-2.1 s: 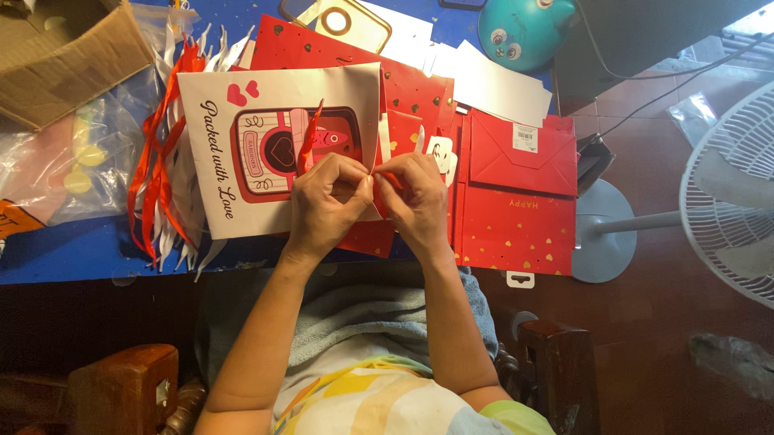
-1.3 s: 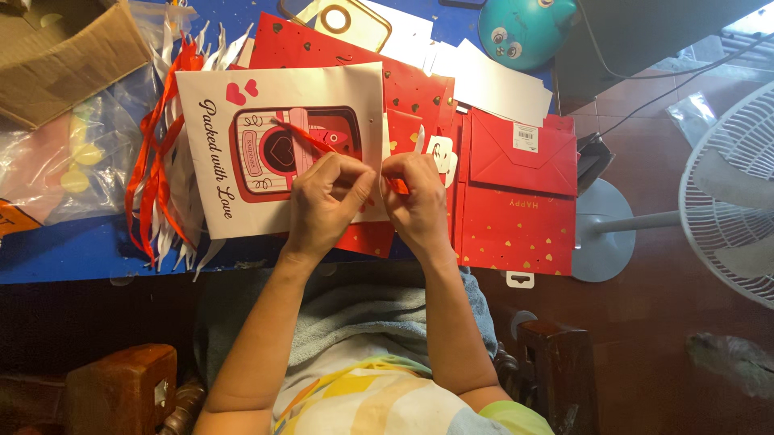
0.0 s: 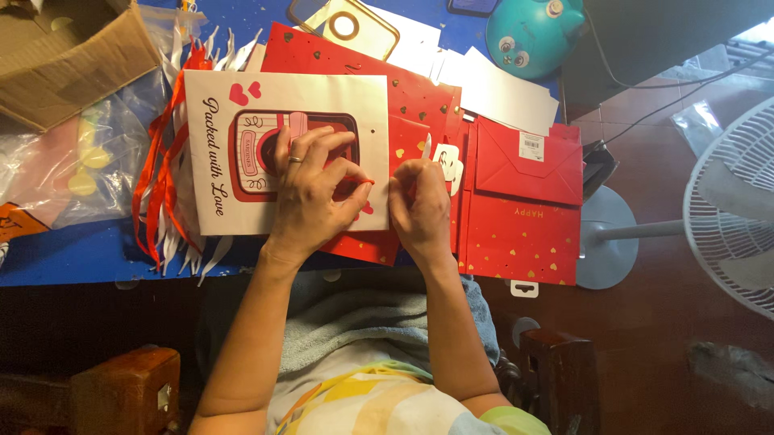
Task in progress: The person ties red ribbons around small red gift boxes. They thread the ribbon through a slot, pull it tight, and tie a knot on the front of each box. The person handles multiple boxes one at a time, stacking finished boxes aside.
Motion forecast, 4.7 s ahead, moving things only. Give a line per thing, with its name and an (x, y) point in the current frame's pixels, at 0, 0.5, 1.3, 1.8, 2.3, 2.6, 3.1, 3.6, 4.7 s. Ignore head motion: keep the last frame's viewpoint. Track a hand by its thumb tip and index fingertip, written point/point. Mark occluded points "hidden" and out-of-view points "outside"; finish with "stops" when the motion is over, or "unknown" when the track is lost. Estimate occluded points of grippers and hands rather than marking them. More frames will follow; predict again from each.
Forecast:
red ribbon: (368, 181) (401, 181) (361, 195) (368, 197) (367, 196) (367, 197) (393, 201) (403, 203) (414, 248)
left hand: (368, 186)/(355, 184) (366, 191)/(353, 185) (357, 203)/(347, 195) (366, 200)/(358, 186) (361, 206)/(352, 193) (362, 209)/(355, 192) (368, 200)/(356, 194) (370, 203)/(361, 198) (366, 245)/(367, 223)
right hand: (395, 180)/(401, 174) (398, 183)/(407, 158) (385, 200)/(379, 178) (388, 188)/(383, 177) (377, 207)/(372, 191) (378, 204)/(384, 198) (379, 199)/(386, 195) (384, 197)/(391, 192) (417, 143)/(419, 135)

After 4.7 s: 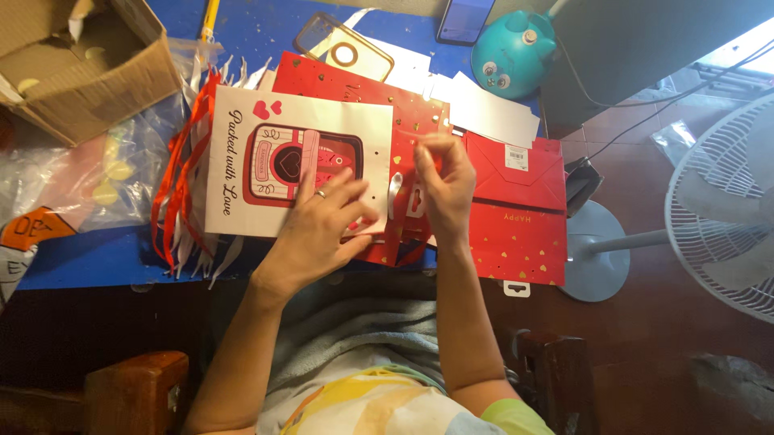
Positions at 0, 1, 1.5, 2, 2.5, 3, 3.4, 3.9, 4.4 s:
white and red camera-print gift bag: (299, 164) (336, 161) (331, 163) (330, 156) stops
red ribbon: hidden (407, 163) (403, 177) (393, 181) (392, 179) (390, 181) (391, 182) (380, 171) (389, 177)
left hand: (370, 240)/(370, 219) (365, 188)/(375, 170) (397, 167)/(393, 157) (401, 155)/(390, 158) (397, 154)/(387, 158) (403, 160)/(392, 161) (402, 174)/(390, 174) (414, 170)/(395, 159) (398, 150)/(396, 145)
right hand: (413, 148)/(416, 141) (415, 174)/(417, 149) (421, 172)/(428, 144) (408, 156)/(411, 140) (401, 158)/(401, 145) (402, 161)/(400, 150) (403, 165)/(400, 155) (401, 168)/(399, 155) (401, 158)/(411, 129)

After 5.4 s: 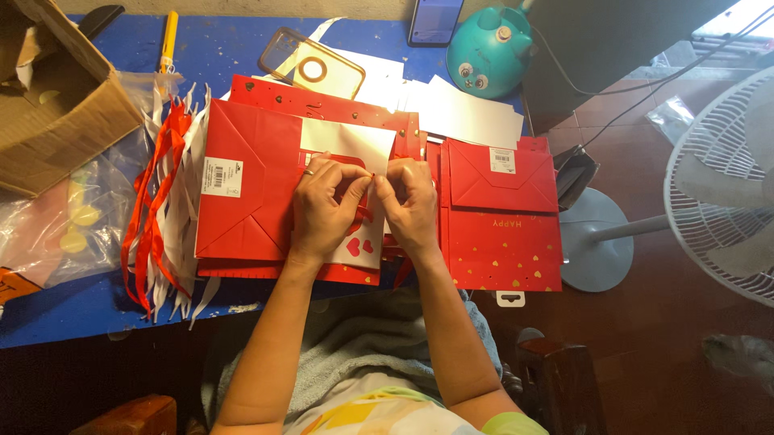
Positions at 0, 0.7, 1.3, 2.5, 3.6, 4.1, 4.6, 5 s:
white and red camera-print gift bag: (295, 186) (296, 195) (295, 191) (294, 202) stops
red ribbon: (362, 208) (364, 201) (359, 180) (362, 196) (340, 197) (335, 193) (326, 186) (343, 203)
left hand: (368, 176)/(363, 178) (368, 189)/(361, 190) (367, 181)/(368, 169) (363, 186)/(366, 182) (364, 186)/(355, 181) (358, 181)/(352, 179) (345, 178)/(341, 175) (378, 195)/(355, 157)
right hand: (377, 178)/(381, 182) (380, 182)/(385, 193) (386, 175)/(386, 187) (384, 186)/(383, 193) (384, 189)/(383, 193) (374, 195)/(375, 175) stops

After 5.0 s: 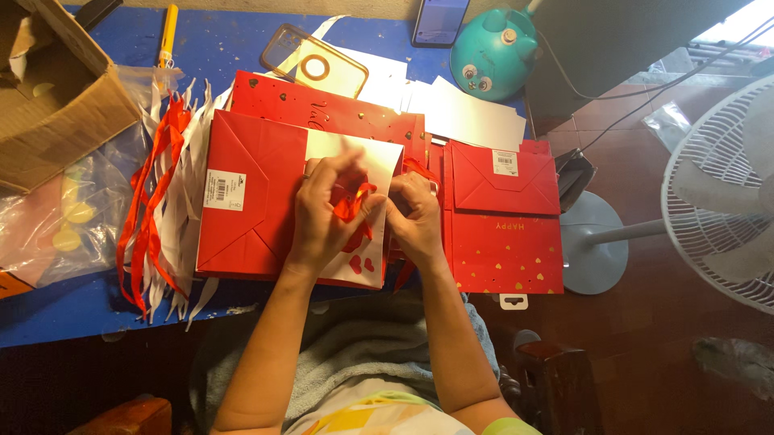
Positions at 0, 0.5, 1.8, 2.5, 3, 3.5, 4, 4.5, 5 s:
red ribbon: (348, 203) (325, 185) (322, 163) (365, 220) (365, 219) (365, 223) (366, 219) (277, 202) (269, 221)
left hand: (384, 196)/(361, 157) (358, 175)/(353, 170) (385, 197)/(379, 179) (369, 182)/(363, 182) (371, 183)/(362, 185) (376, 186)/(370, 180) (371, 185)/(365, 186) (194, 190)/(182, 187) (391, 264)/(372, 225)

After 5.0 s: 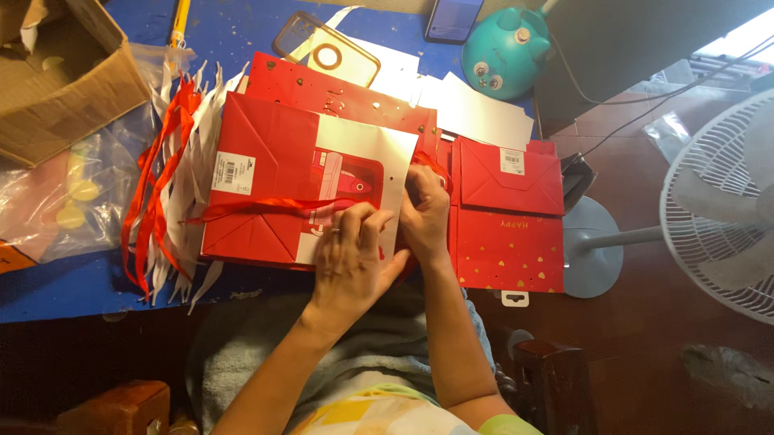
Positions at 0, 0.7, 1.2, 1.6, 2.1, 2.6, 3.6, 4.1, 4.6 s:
white and red camera-print gift bag: (308, 184) (301, 164) stops
red ribbon: (281, 204) (282, 181) (282, 177) (283, 178) (269, 175) (269, 165) (270, 178) stops
left hand: (399, 253)/(383, 213) (371, 184)/(367, 181) (382, 194)/(366, 177) (381, 193)/(369, 180) (367, 184)/(366, 171) (365, 186)/(366, 174) (368, 189)/(367, 179) stops
right hand: (395, 182)/(394, 173) (378, 197)/(377, 181) (378, 198)/(378, 187) (378, 195)/(375, 176) (380, 194)/(381, 185) (380, 194)/(378, 185) (391, 199)/(380, 178) (393, 189)/(394, 184) (403, 185)/(396, 160)

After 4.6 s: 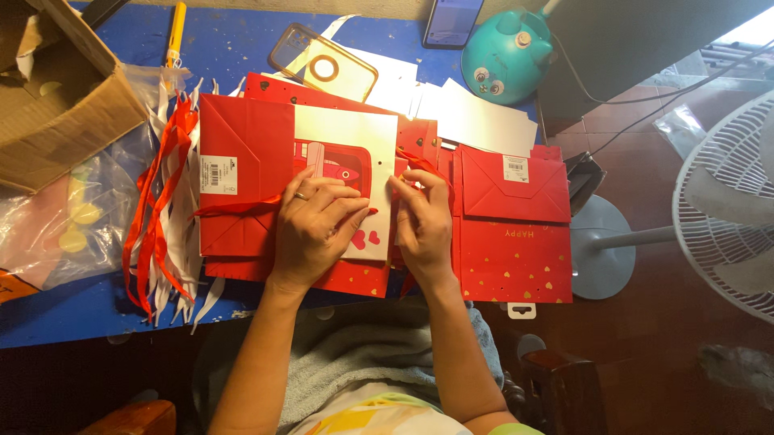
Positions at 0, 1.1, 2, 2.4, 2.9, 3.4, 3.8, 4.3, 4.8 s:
red ribbon: (269, 203) (272, 201) (272, 198) (273, 199) (270, 200) (270, 201) (355, 211) stops
left hand: (368, 210)/(365, 204) (391, 236)/(355, 207) (390, 228)/(356, 206) (388, 227)/(357, 205) (373, 213)/(365, 206) (368, 205)/(358, 203) (393, 234)/(355, 202) (379, 224)/(356, 203) (378, 223)/(357, 204)
right hand: (403, 202)/(395, 178) (380, 220)/(382, 211) (385, 212)/(384, 197) (385, 215)/(385, 207) (399, 199)/(395, 189) (391, 209)/(384, 192) (374, 223)/(373, 209) (391, 205)/(389, 201) (378, 213)/(379, 204)

